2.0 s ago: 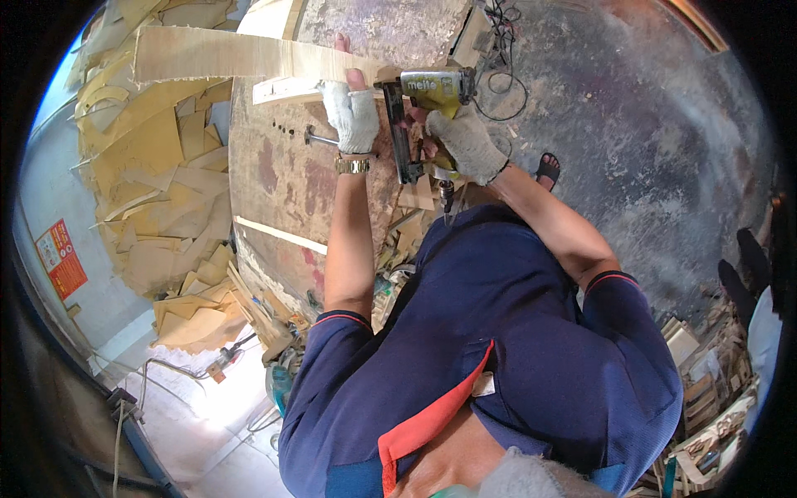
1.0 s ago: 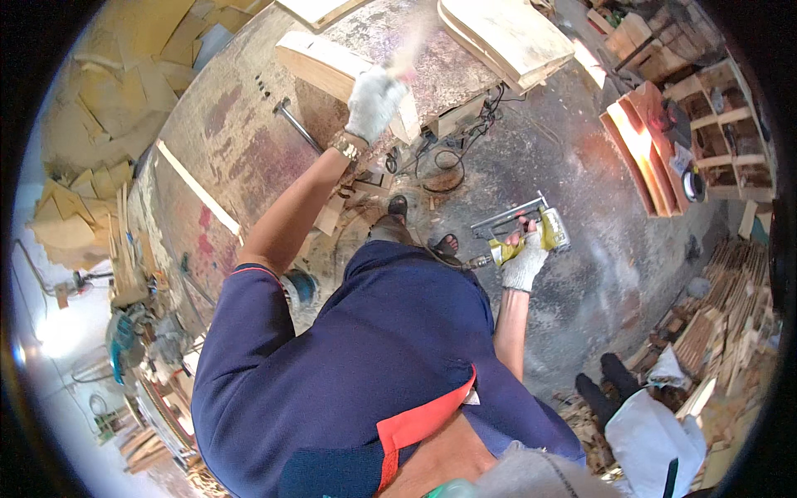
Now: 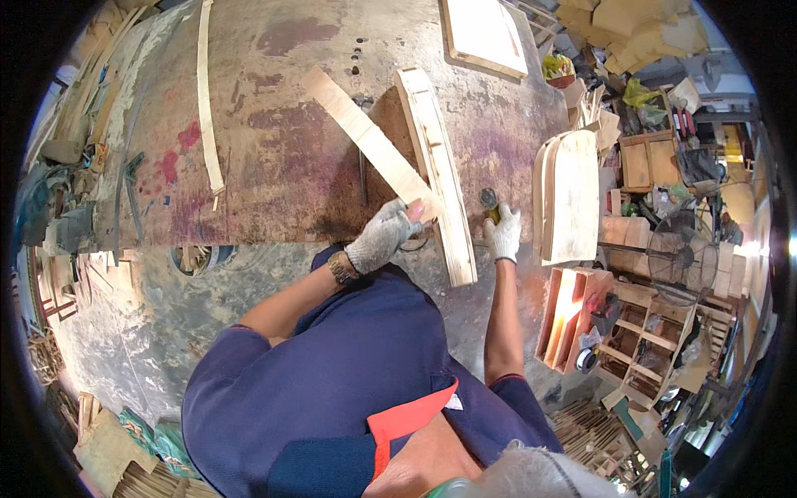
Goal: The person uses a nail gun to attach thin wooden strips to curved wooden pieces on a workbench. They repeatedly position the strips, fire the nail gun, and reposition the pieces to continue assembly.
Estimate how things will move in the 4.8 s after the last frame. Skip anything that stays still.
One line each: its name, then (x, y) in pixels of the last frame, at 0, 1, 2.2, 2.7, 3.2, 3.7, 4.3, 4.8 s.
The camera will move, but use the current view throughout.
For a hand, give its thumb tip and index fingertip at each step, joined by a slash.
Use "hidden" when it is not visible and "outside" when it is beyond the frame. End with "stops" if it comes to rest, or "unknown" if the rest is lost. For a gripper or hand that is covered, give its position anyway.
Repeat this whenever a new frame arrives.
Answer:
wide thin wooden strip: (371, 139) (346, 121) (483, 189) (555, 199) (463, 151) (359, 235) (340, 208) (334, 203)
curved wooden frame piece: (436, 168) (452, 165) (420, 150) (374, 152) (287, 196) (322, 192) (303, 194) (295, 198)
left hand: (416, 204)/(425, 207) (404, 189)/(394, 196) (425, 160)/(436, 102) (342, 167)/(344, 132) (223, 190)/(232, 154) (400, 262)/(425, 230) (379, 228)/(392, 211) (370, 229)/(386, 208)
right hand: (491, 222)/(500, 201) (462, 230)/(486, 170) (480, 205)/(453, 203) (518, 212)/(512, 211) (475, 216)/(479, 197) (431, 248)/(413, 231) (394, 228)/(395, 210) (386, 228)/(387, 211)

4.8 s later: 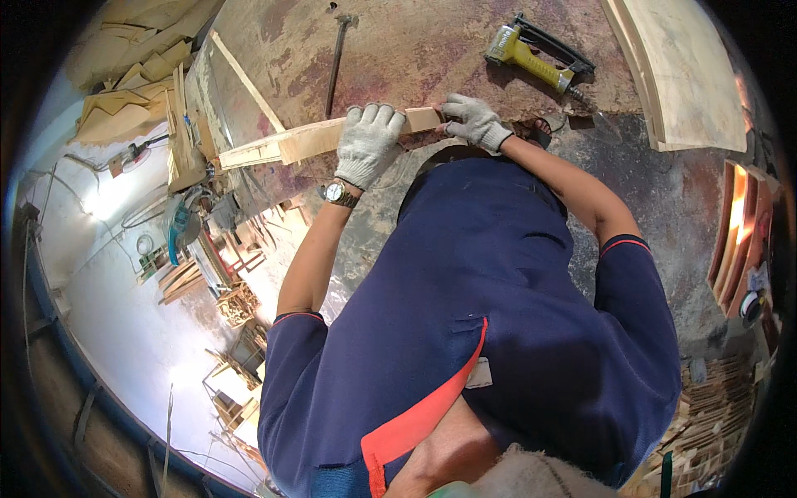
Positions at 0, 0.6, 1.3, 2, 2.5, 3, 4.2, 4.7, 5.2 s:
yellow nail gun: (537, 56) (537, 56) (537, 56) (532, 56) (492, 80) (476, 144) (476, 140) (458, 148) (443, 154)
wide thin wooden strip: (354, 132) (355, 133) (358, 133) (361, 128) (359, 123) (355, 123) (373, 122) (361, 123) (360, 124)
left hand: (396, 142)/(398, 118) (405, 136)/(410, 110) (417, 134)/(418, 116) (420, 133)/(420, 122) (418, 129)/(418, 118) (416, 129)/(417, 119) (367, 139)/(369, 108) (319, 145)/(314, 118) (322, 145)/(314, 118)
right hand: (439, 129)/(437, 110) (443, 131)/(441, 110) (445, 130)/(440, 108) (497, 65)/(509, 40) (496, 90)/(516, 75) (474, 135)/(473, 136) (472, 132)/(470, 137) (459, 137)/(457, 141) (448, 140)/(445, 148)

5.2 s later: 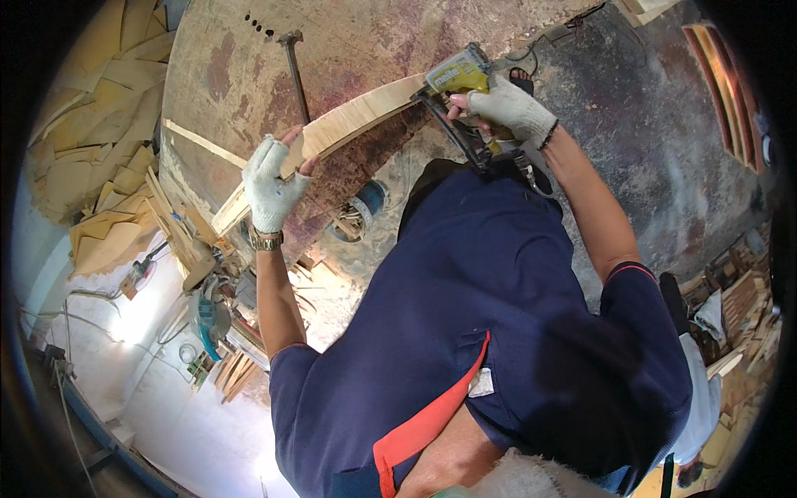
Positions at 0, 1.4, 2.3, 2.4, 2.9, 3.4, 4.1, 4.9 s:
yellow nail gun: (462, 97) (445, 91) (471, 93) (471, 91) (471, 81) (467, 76) (473, 98) (456, 83)
wide thin wooden strip: (351, 117) (342, 129) (335, 93) (335, 91) (332, 83) (336, 98) (342, 118) (334, 114)
curved wooden frame piece: (319, 146) (310, 154) (295, 152) (296, 151) (296, 151) (295, 161) (291, 176) (289, 174)
left hand: (319, 156)/(298, 130) (322, 162)/(303, 133) (309, 118)/(292, 93) (310, 116)/(293, 92) (306, 101)/(290, 76) (317, 119)/(298, 95) (331, 139)/(308, 114) (328, 127)/(308, 107)
right hand: (453, 94)/(453, 108) (433, 89)/(442, 106) (454, 89)/(455, 89) (453, 84)/(452, 83) (451, 76)/(452, 74) (445, 70)/(448, 73) (451, 95)/(454, 93) (430, 83)/(430, 76)

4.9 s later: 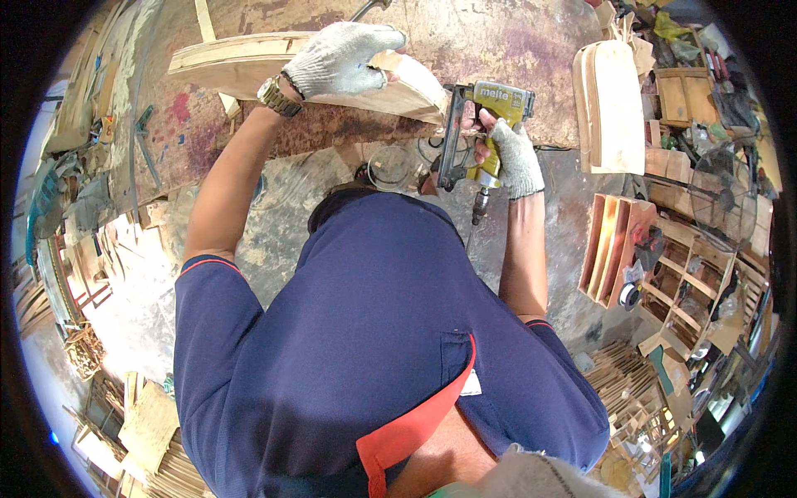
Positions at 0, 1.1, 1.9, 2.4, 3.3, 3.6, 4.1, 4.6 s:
yellow nail gun: (482, 127) (477, 129) (476, 129) (482, 129) (479, 124) (475, 142) (471, 138) (452, 127)
wide thin wooden strip: (408, 71) (408, 65) (402, 65) (400, 67) (397, 82) (389, 98) (388, 98) (381, 96)
curved wooden frame piece: (311, 75) (306, 72) (300, 71) (299, 75) (292, 79) (289, 86) (288, 86) (283, 84)
left hand: (392, 74)/(397, 48) (380, 55)/(387, 36) (381, 52)/(383, 41) (384, 48)/(380, 41) (375, 74)/(391, 48) (366, 90)/(379, 66) (357, 92)/(387, 61) (363, 90)/(378, 66)
right hand: (482, 113)/(477, 110) (477, 115)/(473, 111) (471, 115)/(468, 107) (477, 114)/(473, 109) (471, 118)/(468, 106) (472, 132)/(471, 123) (465, 130)/(464, 122) (445, 124)/(448, 109)

